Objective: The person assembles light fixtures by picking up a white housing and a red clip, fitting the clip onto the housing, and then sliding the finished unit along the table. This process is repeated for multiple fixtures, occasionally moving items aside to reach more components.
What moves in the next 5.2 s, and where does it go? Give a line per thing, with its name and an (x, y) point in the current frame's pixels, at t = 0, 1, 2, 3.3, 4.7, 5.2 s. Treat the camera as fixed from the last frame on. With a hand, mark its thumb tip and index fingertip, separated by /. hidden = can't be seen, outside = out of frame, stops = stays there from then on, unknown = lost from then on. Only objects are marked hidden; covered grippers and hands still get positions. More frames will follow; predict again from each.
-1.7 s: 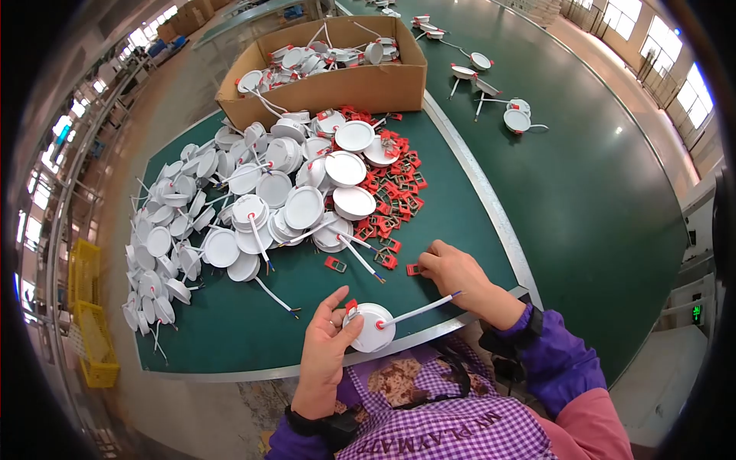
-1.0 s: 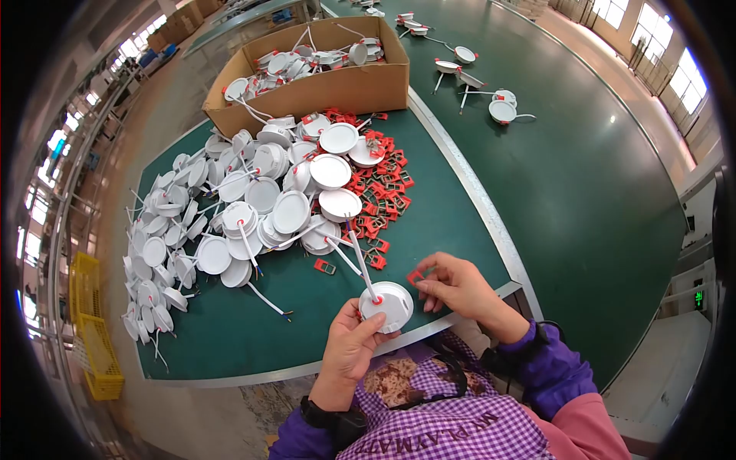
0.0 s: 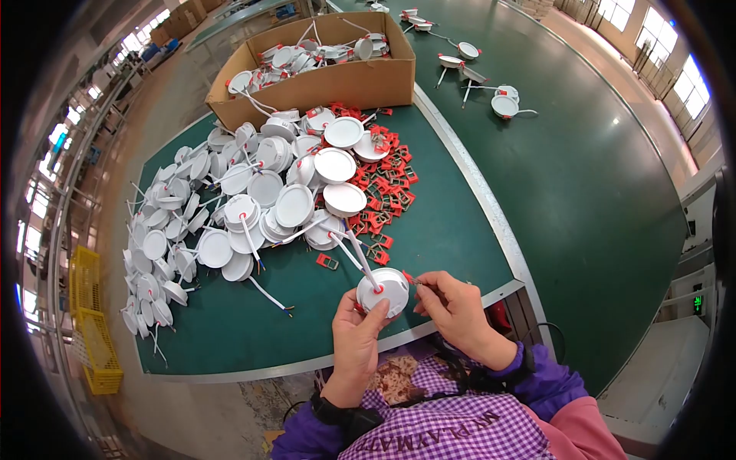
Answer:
white round light housing: (383, 292) (389, 305) (529, 108) stops
white round light housing: hidden hidden (295, 198) (412, 285) (413, 274) (426, 293)
red spring clip: hidden hidden (381, 246) (431, 233) (432, 260) (434, 262)
left hand: (384, 301)/(373, 287) (396, 319)/(385, 295) (292, 229)/(306, 192) (397, 291)/(401, 269) (418, 288)/(405, 265) (428, 306)/(419, 282)
right hand: (421, 290)/(419, 282) (415, 306)/(411, 278) (389, 260)/(384, 249) (437, 238)/(437, 234) (445, 279)/(444, 267) (453, 272)/(451, 261)

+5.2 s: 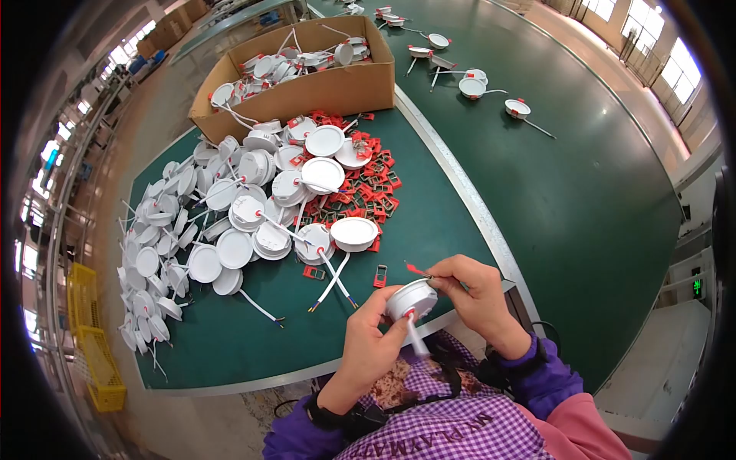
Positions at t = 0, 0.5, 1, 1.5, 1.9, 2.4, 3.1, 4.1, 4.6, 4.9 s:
white round light housing: (411, 301) (400, 287) (400, 286) (399, 308) (390, 326) (352, 345) (380, 325) (386, 322) (397, 318) (476, 203)
red spring clip: (416, 270) (423, 262) (419, 268) (419, 288) (413, 306) hidden hidden hidden hidden hidden
red spring clip: (381, 276) (381, 276) (381, 276) (381, 276) (381, 276) (379, 277) (398, 280) (401, 300) (415, 293) (497, 190)
left hand: (413, 314)/(404, 290) (407, 300)/(394, 279) (407, 296)/(394, 276) (413, 320)/(400, 296) (402, 337)/(396, 314) (364, 347)/(360, 329) (397, 336)/(392, 310) (404, 328)/(398, 307) (416, 326)/(410, 304) (390, 276)/(368, 222)
right hand: (436, 279)/(434, 269) (435, 282)/(434, 267) (430, 289)/(426, 277) (426, 311)/(422, 275) (415, 312)/(403, 293) (398, 277)/(393, 269) (415, 283)/(413, 278) (418, 316)/(415, 304) (423, 314)/(417, 285) (495, 206)/(495, 183)

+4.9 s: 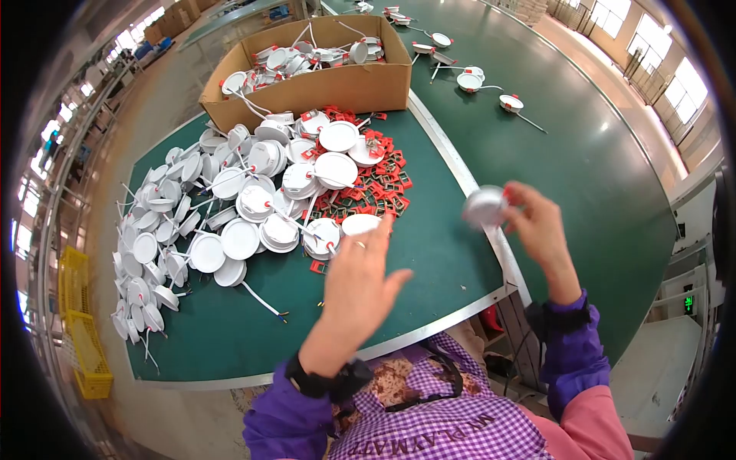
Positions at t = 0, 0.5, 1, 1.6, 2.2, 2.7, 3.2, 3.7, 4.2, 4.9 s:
white round light housing: (486, 207) (501, 109) stops
white round light housing: (360, 225) (357, 227) (362, 279) (379, 283) (396, 280) (414, 264) (417, 258) (424, 264) (422, 270) (414, 287)
red spring clip: hidden (390, 226) (405, 247) (417, 282) (436, 266) (452, 252) (448, 256) (446, 252) (446, 256) (437, 272)
left hand: (403, 273)/(386, 218) (350, 252)/(346, 225) (361, 297)/(357, 269) (378, 298)/(376, 274) (395, 293)/(394, 273) (423, 281)/(410, 258) (429, 274)/(417, 255) (434, 279)/(424, 258) (433, 283)/(425, 267) (422, 302)/(417, 289)
right hand: (504, 211)/(505, 188) (410, 234)/(396, 221) (409, 253)/(416, 250) (416, 288)/(412, 281) (426, 294)/(417, 282) (460, 254)/(461, 247) (453, 268)/(452, 259) (451, 267)/(449, 261) (453, 264)/(455, 258) (437, 287)/(444, 285)

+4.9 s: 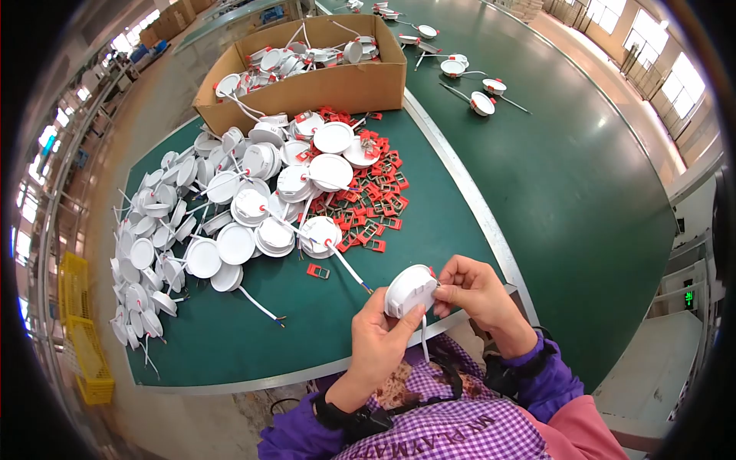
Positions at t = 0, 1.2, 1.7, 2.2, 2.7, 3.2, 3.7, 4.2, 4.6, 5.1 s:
white round light housing: (411, 291) (387, 296) (380, 301) (381, 299) (384, 299) (408, 315) (415, 306) (511, 142) stops
white round light housing: (320, 237) (320, 237) (320, 237) (320, 237) (320, 237) (320, 237) (320, 237) (328, 237) (330, 238) (330, 275)
red spring clip: hidden (384, 252) (390, 278) (396, 279) (399, 276) (426, 288) (433, 282) (523, 137) stops
red spring clip: hidden hidden (372, 249) (372, 249) (372, 249) (372, 249) (372, 249) (372, 249) (382, 254) (395, 261)
left hand: (419, 306)/(414, 293) (393, 318)/(388, 286) (387, 310)/(375, 289) (392, 310)/(376, 289) (395, 309)/(382, 288) (415, 330)/(408, 307) (425, 324)/(418, 298) (319, 256)/(321, 219) (324, 256)/(320, 212) (351, 287)/(326, 253)
right hand: (434, 290)/(441, 289) (393, 270)/(398, 262) (402, 295)/(405, 284) (410, 302)/(407, 290) (407, 299)/(406, 285) (428, 312)/(424, 281) (435, 301)/(429, 277) (423, 238)/(417, 224) (379, 263)/(374, 253) (396, 262)/(400, 252)

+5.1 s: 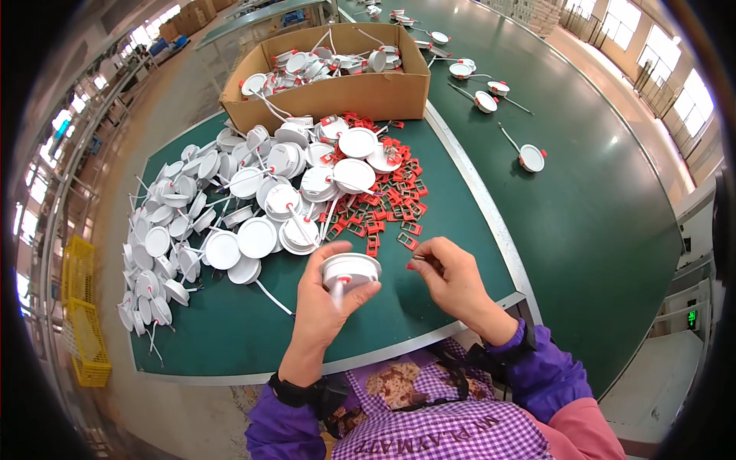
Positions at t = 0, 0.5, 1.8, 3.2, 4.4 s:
white round light housing: (351, 273) (371, 280) (386, 299) (322, 320) (372, 305)
red spring clip: (415, 262) (400, 270) (411, 283) hidden hidden
red spring clip: (407, 240) (407, 240) (407, 240) (369, 275) (391, 291)
left hand: (373, 284)/(350, 251) (384, 283)/(372, 263) (400, 305)/(393, 295) (335, 323)/(333, 309) (386, 315)/(385, 301)
right hand: (415, 264)/(420, 254) (407, 283)/(410, 271) (412, 302)/(417, 286) (376, 274)/(377, 272) (400, 316)/(390, 307)

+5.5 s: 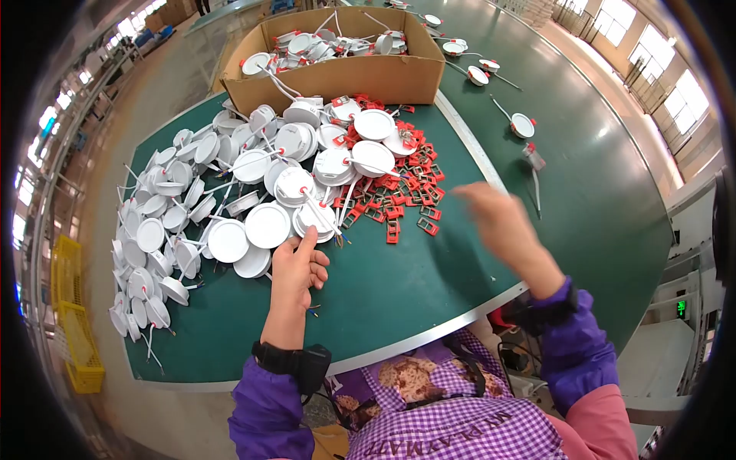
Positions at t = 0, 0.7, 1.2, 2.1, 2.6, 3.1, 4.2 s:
white round light housing: (314, 222) (320, 278) (234, 289) (410, 289) (413, 290) (425, 314) (406, 299)
red spring clip: (428, 227) (412, 248) (416, 252) (431, 273) (435, 269) (444, 297) hidden
red spring clip: (393, 232) (393, 232) (393, 232) (393, 232) (393, 232) (393, 232) (435, 248)
left hand: (313, 226)/(316, 241) (320, 281)/(320, 269) (249, 295)/(240, 301) (413, 291)/(402, 280) (422, 299)/(408, 284) (440, 321)/(431, 303) (394, 298)/(384, 282)
right hand: (476, 211)/(458, 194) (428, 258)/(420, 250) (425, 261)/(425, 253) (444, 288)/(443, 277) (444, 288)/(447, 276) (445, 316)/(443, 286) (442, 258)/(446, 251)

